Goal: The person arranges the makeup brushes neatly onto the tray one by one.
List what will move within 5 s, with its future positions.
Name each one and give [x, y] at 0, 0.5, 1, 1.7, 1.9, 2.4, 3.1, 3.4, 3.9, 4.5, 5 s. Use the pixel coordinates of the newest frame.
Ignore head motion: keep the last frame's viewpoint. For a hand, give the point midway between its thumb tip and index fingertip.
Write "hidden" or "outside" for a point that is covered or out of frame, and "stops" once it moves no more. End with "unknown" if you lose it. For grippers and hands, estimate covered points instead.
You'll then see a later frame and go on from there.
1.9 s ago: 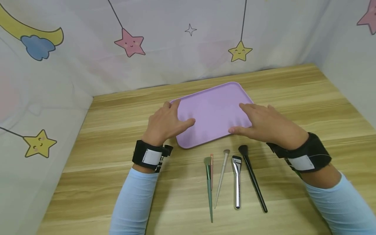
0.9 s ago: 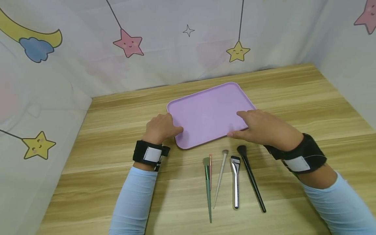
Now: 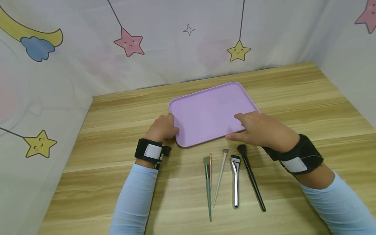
black makeup brush: [252, 178] [252, 178] [252, 178] [252, 178] [252, 178] [252, 178] [252, 178] [251, 175] [250, 158] [248, 142] [248, 135]
left hand: [171, 128] [172, 123] [173, 118] stops
right hand: [227, 127] [225, 129] [228, 133] [236, 139] [235, 143] [240, 160] [243, 165] [245, 163] [242, 154] [238, 140] [238, 132]

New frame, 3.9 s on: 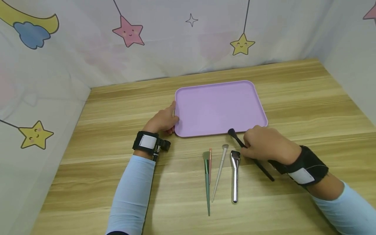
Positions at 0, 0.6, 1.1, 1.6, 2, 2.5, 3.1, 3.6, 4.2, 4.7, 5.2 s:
black makeup brush: [251, 155] [250, 138] [250, 132] [252, 120] [255, 116] [256, 115] [254, 112] stops
right hand: [243, 151] [240, 137] [240, 129] [244, 119] [248, 115] [249, 114] [248, 113] [248, 109] [248, 106] [249, 111] [249, 113]

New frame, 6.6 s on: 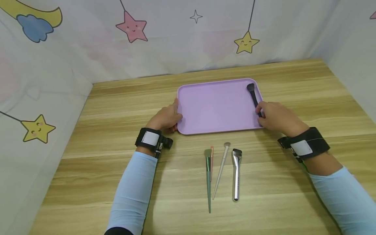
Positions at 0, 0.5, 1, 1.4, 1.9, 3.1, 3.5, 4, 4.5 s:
right hand: [254, 115] [252, 115] [250, 119] [247, 122] [244, 127] [239, 135] [239, 136] unknown

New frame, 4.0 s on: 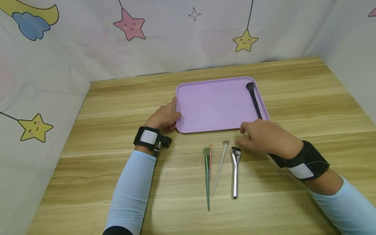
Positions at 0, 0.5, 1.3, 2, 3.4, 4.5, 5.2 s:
silver flat makeup brush: [236, 172] [236, 172] [236, 172] [236, 172] [236, 172] [241, 167] [239, 153]

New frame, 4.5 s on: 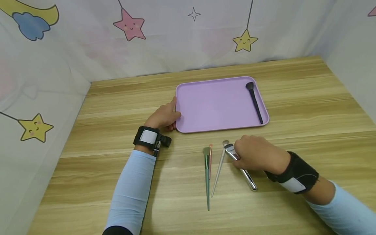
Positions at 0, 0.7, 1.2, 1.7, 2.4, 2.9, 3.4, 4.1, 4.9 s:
silver flat makeup brush: [241, 167] [239, 152] [239, 143] [237, 137] [236, 132] stops
right hand: [236, 161] [233, 151] [231, 143] [229, 137] [230, 132] stops

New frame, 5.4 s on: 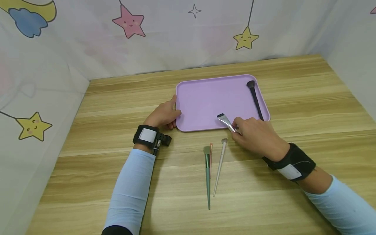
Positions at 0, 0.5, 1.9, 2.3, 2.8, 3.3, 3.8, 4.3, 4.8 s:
silver flat makeup brush: [238, 132] [238, 130] [245, 124] [246, 123] [247, 120] [246, 117] [247, 116] [244, 110] [244, 108]
right hand: [230, 130] [231, 129] [237, 124] [237, 121] [241, 120] [242, 114] [245, 125] [240, 119] [239, 119]

